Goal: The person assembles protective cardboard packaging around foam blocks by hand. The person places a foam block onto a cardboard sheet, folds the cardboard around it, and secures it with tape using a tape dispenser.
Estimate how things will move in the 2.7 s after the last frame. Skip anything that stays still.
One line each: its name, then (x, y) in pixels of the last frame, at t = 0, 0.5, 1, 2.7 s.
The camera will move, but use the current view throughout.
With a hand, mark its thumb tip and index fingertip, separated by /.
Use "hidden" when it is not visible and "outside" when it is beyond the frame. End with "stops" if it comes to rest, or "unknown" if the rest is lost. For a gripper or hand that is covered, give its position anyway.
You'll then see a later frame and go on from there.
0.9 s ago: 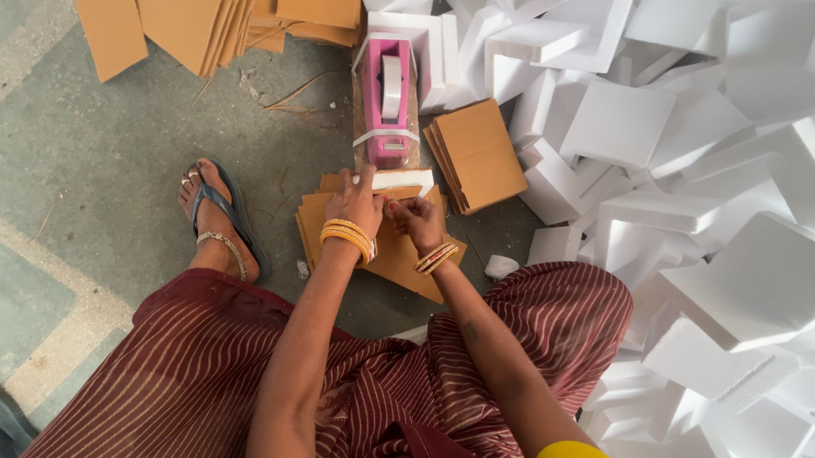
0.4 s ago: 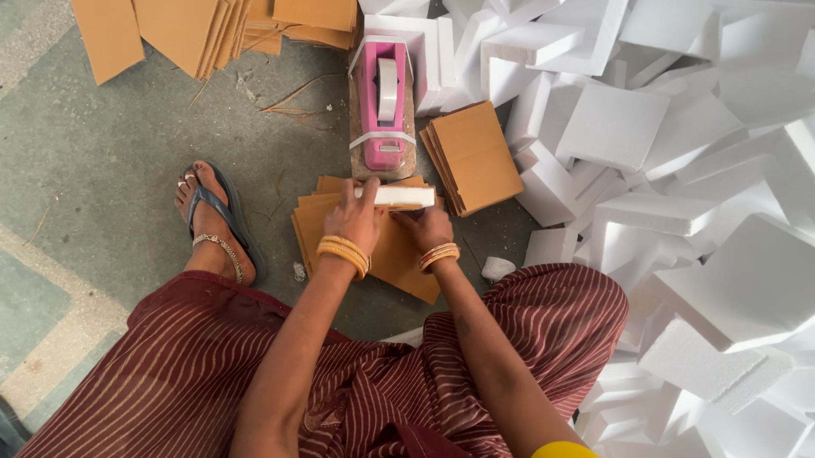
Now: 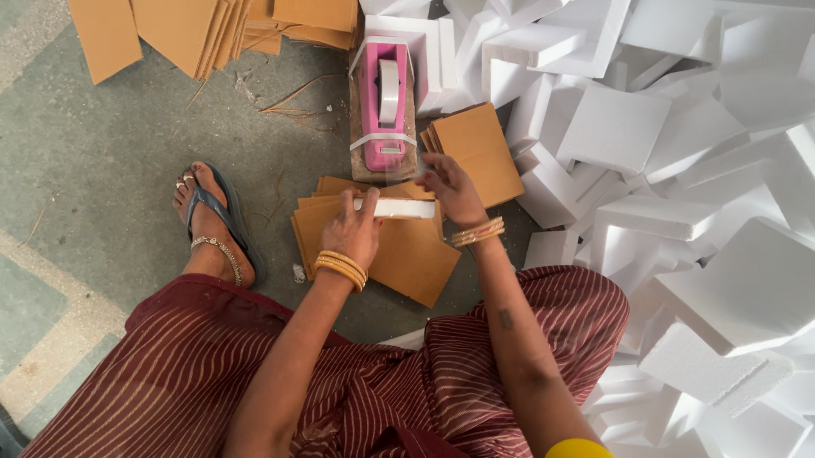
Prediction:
white foam corner block with cardboard: (397, 209) (395, 208) (400, 241) (381, 227)
left hand: (377, 221)/(373, 190) (381, 220)/(375, 190) (379, 250)/(378, 224) (314, 227)/(323, 225)
right hand: (427, 176)/(425, 158) (394, 173)/(407, 132) (394, 217)/(412, 161) (433, 269)/(441, 221)

